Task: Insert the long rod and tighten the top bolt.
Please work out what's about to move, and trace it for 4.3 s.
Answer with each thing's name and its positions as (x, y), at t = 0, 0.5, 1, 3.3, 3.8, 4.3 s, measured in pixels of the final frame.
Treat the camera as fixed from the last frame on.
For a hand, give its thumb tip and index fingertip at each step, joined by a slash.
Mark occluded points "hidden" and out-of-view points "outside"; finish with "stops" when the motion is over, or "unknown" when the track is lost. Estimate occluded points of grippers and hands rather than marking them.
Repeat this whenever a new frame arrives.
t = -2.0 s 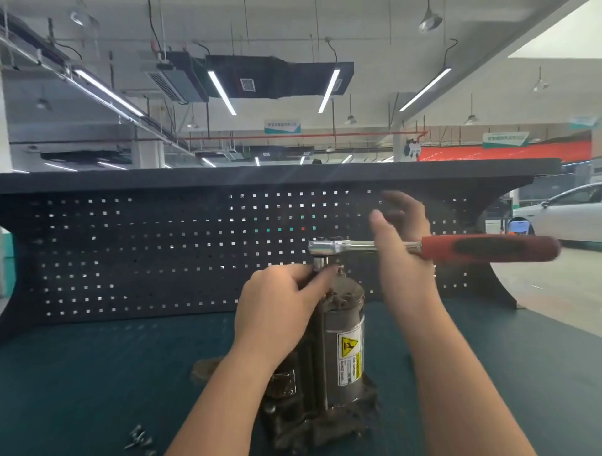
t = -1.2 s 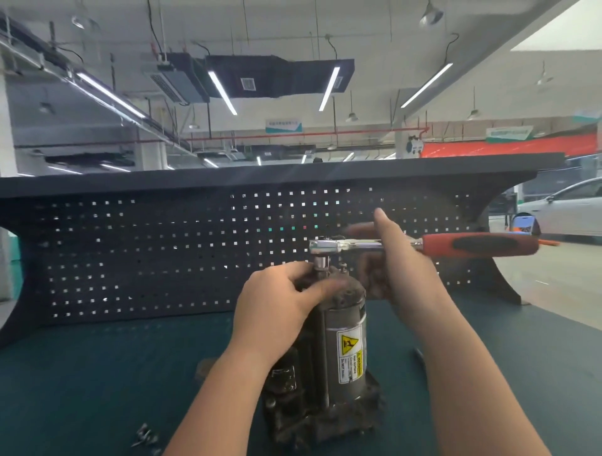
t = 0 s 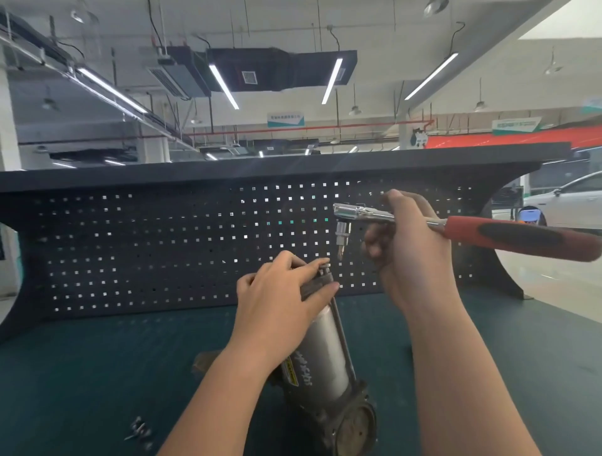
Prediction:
red-handled ratchet wrench: (456, 228) (432, 231) (456, 218) hidden (448, 232) (414, 232)
left hand: (337, 277)/(328, 252) (335, 275)/(327, 249) (348, 279)/(347, 256) unknown
right hand: (386, 193)/(380, 199) (367, 188)/(361, 209) (388, 180)/(384, 204) unknown

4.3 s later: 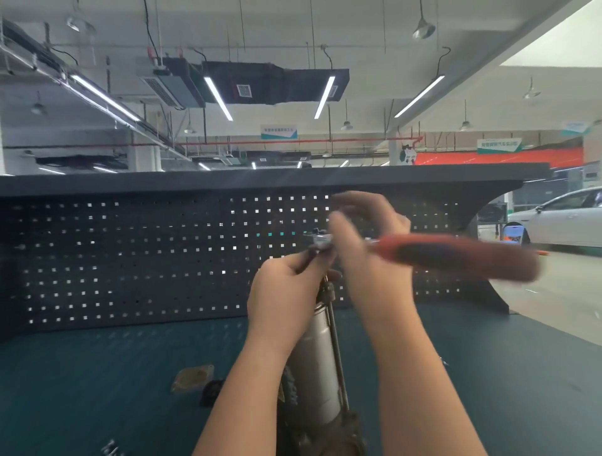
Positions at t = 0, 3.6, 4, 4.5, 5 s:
red-handled ratchet wrench: (400, 248) (433, 238) (241, 289) (236, 287) (347, 246)
right hand: (336, 211)/(331, 197) (361, 207)/(367, 190) (270, 263)/(245, 225) (273, 258)/(251, 228) (311, 222)/(304, 182)

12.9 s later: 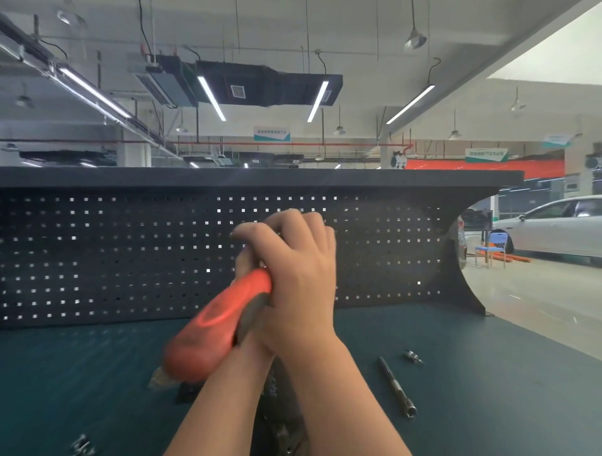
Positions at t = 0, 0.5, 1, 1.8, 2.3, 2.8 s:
red-handled ratchet wrench: (245, 293) (409, 251) (363, 279) (384, 267) (230, 282) (403, 243)
right hand: (250, 244)/(241, 234) (386, 228)/(392, 216) (316, 223)/(296, 208) (330, 223)/(312, 207) (255, 248)/(233, 230) (365, 225)/(375, 206)

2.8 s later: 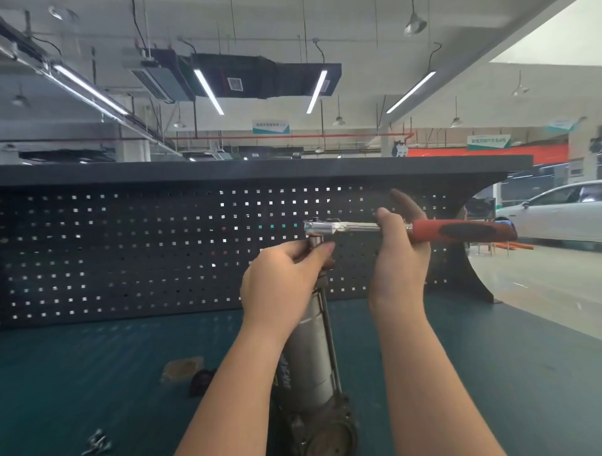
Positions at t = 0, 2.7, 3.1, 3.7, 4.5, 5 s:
red-handled ratchet wrench: (417, 230) (230, 271) (419, 230) (393, 259) (424, 243) (241, 277)
right hand: (378, 213)/(387, 193) (230, 226)/(220, 212) (359, 216)/(357, 195) (325, 205)/(327, 173) (360, 209)/(356, 185) (254, 245)/(227, 219)

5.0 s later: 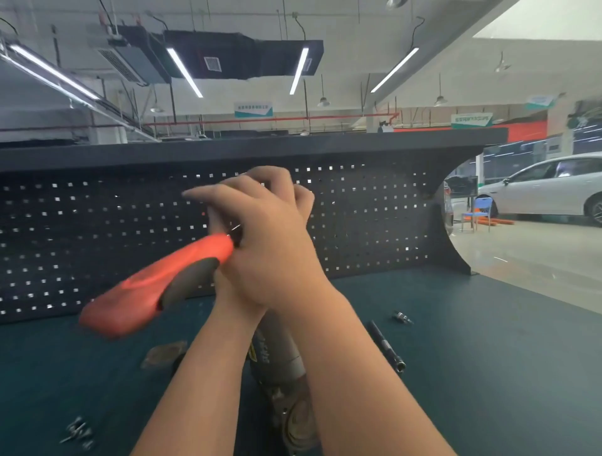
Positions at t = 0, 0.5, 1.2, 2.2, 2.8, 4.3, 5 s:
red-handled ratchet wrench: (205, 255) (394, 212) (399, 224) (392, 228) (406, 216) (213, 251) (212, 252)
metal compressor assembly with yellow warning label: (277, 353) (279, 338) (277, 335) (282, 336) (286, 329) (273, 348) (271, 354)
left hand: (283, 231)/(241, 233) (288, 208)/(296, 211) (268, 251)/(261, 261) (312, 261)/(307, 249) (270, 239)/(285, 263) (221, 267)/(259, 225) (272, 240)/(270, 264)
right hand: (217, 221)/(186, 195) (344, 200)/(325, 170) (344, 187)/(335, 177) (345, 206)/(336, 196) (352, 196)/(340, 191) (238, 229)/(201, 204) (222, 191)/(210, 185)

